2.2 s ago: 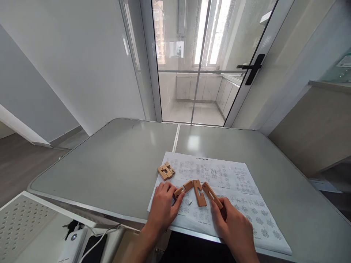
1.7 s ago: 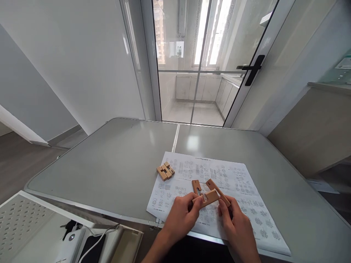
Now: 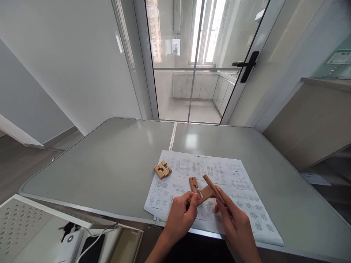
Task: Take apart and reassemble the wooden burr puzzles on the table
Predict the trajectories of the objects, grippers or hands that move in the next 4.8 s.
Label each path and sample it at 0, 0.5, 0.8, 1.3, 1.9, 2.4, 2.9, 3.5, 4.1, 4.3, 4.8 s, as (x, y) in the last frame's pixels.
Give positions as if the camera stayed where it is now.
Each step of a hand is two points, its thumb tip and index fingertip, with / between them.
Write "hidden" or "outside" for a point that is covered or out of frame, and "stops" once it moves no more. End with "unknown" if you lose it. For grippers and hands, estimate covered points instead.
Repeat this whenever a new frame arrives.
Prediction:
dark notched wooden slat: (203, 194) (202, 194) (202, 195) (203, 193) (204, 194) (204, 194) (204, 194) (191, 185) (195, 187) (199, 194) (202, 204)
dark slotted wooden slat: (213, 188) (212, 189) (212, 190) (203, 197) (204, 191) (204, 194) (204, 193) (192, 186) (194, 189) (199, 194) (198, 199)
dark wooden slat with side-opening slot: (194, 186) (194, 186) (194, 186) (194, 186) (194, 186) (194, 186) (194, 186) (194, 186) (198, 194) (217, 183) (205, 197)
left hand: (200, 194)/(200, 208) (199, 194)/(199, 208) (199, 194)/(198, 209) (200, 195)/(199, 208) (204, 198)/(199, 213) (203, 199)/(206, 207) (203, 198)/(206, 206) (190, 190)/(193, 194) (191, 191)/(193, 199) (197, 195)/(198, 203) (203, 203)/(206, 206)
right hand: (219, 202)/(215, 186) (219, 203)/(214, 186) (218, 203)/(212, 187) (211, 209)/(203, 192) (214, 205)/(208, 190) (214, 208)/(206, 193) (213, 207)/(206, 193) (204, 202)/(203, 188) (201, 200)/(199, 176) (217, 190)/(219, 166) (209, 211)/(208, 178)

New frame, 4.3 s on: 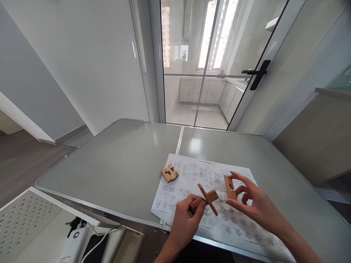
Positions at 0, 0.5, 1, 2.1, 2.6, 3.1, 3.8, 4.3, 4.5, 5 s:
dark notched wooden slat: (207, 199) (210, 210) (214, 208) (213, 211) (212, 211) (211, 214) (211, 213) (207, 209) (205, 207) (204, 205)
dark wooden slat with side-opening slot: (230, 189) (220, 203) (226, 204) (220, 209) (219, 207) (220, 209) (217, 206) (214, 205) (216, 204) (214, 203)
left hand: (206, 201)/(206, 208) (212, 209)/(214, 213) (210, 207)/(213, 210) (210, 206)/(214, 211) (210, 205)/(215, 210) (210, 207)/(216, 212) (206, 203)/(212, 206) (213, 209)/(210, 198) (213, 211)/(210, 200) (210, 208)/(210, 204)
right hand: (226, 198)/(229, 173) (218, 218)/(218, 184) (223, 218)/(224, 186) (216, 223)/(219, 195) (216, 220)/(219, 195) (217, 222)/(219, 196) (220, 213)/(216, 197) (219, 206)/(211, 197) (223, 202)/(212, 197) (222, 200)/(212, 195)

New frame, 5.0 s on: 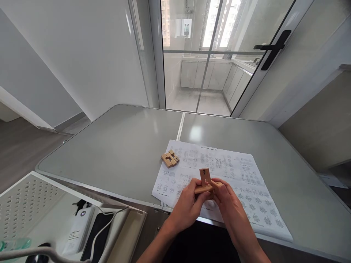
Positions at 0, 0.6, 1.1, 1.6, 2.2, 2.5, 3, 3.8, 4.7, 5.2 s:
dark notched wooden slat: (203, 189) (206, 190) (210, 194) (214, 193) (248, 166) (247, 166) (249, 164) (256, 167) stops
dark slotted wooden slat: (206, 180) (206, 181) (212, 188) (216, 188) (245, 162) (249, 159) (252, 158) (257, 167) stops
dark wooden slat with side-opening slot: (213, 187) (216, 186) (221, 188) (225, 187) (255, 164) (260, 164) (264, 163) (264, 166) stops
light notched wooden block: (167, 160) (167, 160) (167, 160) (167, 160) (167, 160) (167, 160) (167, 160) (167, 160) (168, 158) (184, 173)
light notched wooden block: (171, 159) (171, 159) (171, 159) (171, 159) (171, 159) (171, 159) (171, 159) (171, 159) (170, 157) (187, 172)
light notched block marked 2: (174, 156) (174, 156) (174, 156) (174, 156) (174, 156) (174, 156) (174, 156) (174, 156) (174, 155) (192, 171)
left hand: (210, 192)/(209, 188) (212, 197)/(201, 169) (216, 202)/(209, 176) (217, 203)/(209, 178) (214, 200)/(212, 184) (214, 200)/(213, 187) (213, 199)/(214, 190) (202, 186)/(203, 180) (178, 161)/(171, 150) (195, 182)/(189, 164)
right hand: (222, 184)/(211, 179) (212, 189)/(212, 180) (218, 190)/(215, 187) (223, 190)/(217, 184) (241, 166)/(255, 161) (248, 159)/(257, 162) (254, 159)/(261, 159) (243, 196)/(239, 196) (241, 194)/(236, 196) (240, 195)/(235, 196)

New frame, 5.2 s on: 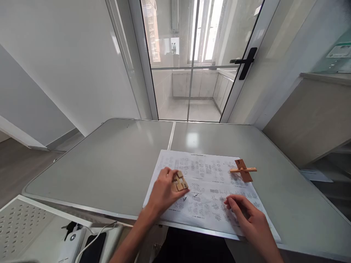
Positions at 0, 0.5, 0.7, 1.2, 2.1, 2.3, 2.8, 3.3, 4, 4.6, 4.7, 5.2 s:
light notched wooden block: (175, 183) (196, 206) (194, 203) (187, 200) (182, 196) (184, 196) (183, 193) (185, 189) (183, 199) (184, 200) (184, 200) (180, 195)
light notched wooden block: (179, 182) (202, 203) (198, 205) stops
light notched block marked 2: (183, 180) (207, 201) (207, 201) (207, 201) (199, 195) (198, 195) (197, 196) (198, 196) (186, 202) (186, 203) (186, 203) (184, 205)
left hand: (187, 191)/(180, 174) (212, 223)/(205, 189) (206, 223)/(198, 189) (195, 215)/(187, 189) (188, 210)/(184, 185) (188, 210)/(185, 184) (188, 207)/(184, 178) (181, 192)/(186, 186) (180, 193)/(185, 182) (184, 197)/(186, 181) stops
right hand: (229, 200)/(227, 202) (230, 200)/(227, 202) (227, 201)/(225, 202) (213, 213)/(206, 187) (197, 207)/(199, 185) (196, 205)/(201, 184) (195, 206)/(200, 186) (195, 205)/(200, 185) (192, 210)/(184, 188) (193, 207)/(179, 190) (194, 207)/(179, 192) (193, 209)/(177, 197)

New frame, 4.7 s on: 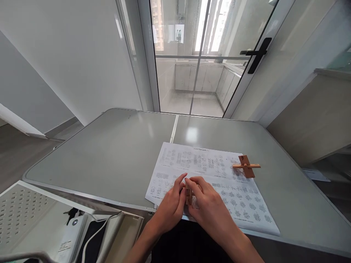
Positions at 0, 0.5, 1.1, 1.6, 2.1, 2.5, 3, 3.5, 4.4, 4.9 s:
light notched wooden block: (186, 192) (182, 187) (180, 186) (182, 189) (185, 191) (189, 193) (186, 192) (185, 191) (186, 192) (187, 189)
light notched block marked 2: (189, 195) (186, 196) (186, 195) (184, 194) (185, 193) (187, 193) (186, 192) (185, 189) (185, 191) (182, 188)
right hand: (195, 199)/(182, 184) (195, 200)/(180, 189) (190, 199)/(177, 184) (189, 197)/(177, 182) (188, 197)/(180, 180) (188, 199)/(184, 181) (189, 198)/(184, 182) (188, 199)/(182, 182) (188, 198)/(181, 182) (193, 204)/(193, 178)

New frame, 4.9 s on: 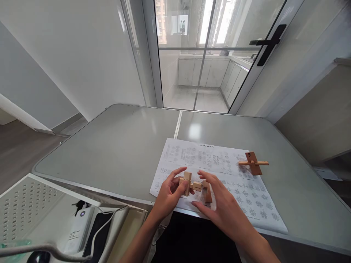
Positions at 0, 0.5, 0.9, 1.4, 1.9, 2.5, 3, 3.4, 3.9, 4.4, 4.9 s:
light notched wooden block: (191, 184) (190, 183) (191, 186) (189, 189) (189, 191) (189, 193) (189, 190) (188, 190) (187, 196) (193, 187) (242, 172)
light notched wooden block: (207, 193) (207, 192) (209, 191) (200, 194) (198, 194) (196, 195) (197, 191) (198, 196) (194, 202) (199, 192) (246, 172)
light notched block marked 2: (186, 183) (186, 180) (188, 182) (191, 190) (191, 188) (192, 190) (193, 186) (194, 188) (194, 195) (199, 187) (245, 168)
left hand: (189, 180)/(189, 169) (185, 175)/(187, 168) (187, 178)/(189, 171) (190, 183)/(190, 184) (187, 182)/(188, 185) (185, 182)/(192, 183) (206, 212)/(196, 177) (204, 208)/(197, 178) (202, 220)/(199, 184) (201, 211)/(196, 175) (196, 194)/(196, 179)
right hand: (197, 199)/(198, 174) (209, 201)/(206, 180) (214, 194)/(205, 183) (205, 187)/(191, 187) (201, 187)/(189, 184) (197, 191)/(187, 190) (201, 186)/(189, 188) (203, 186)/(187, 193) (198, 189)/(200, 204) (206, 183)/(206, 204) (243, 175)/(243, 175)

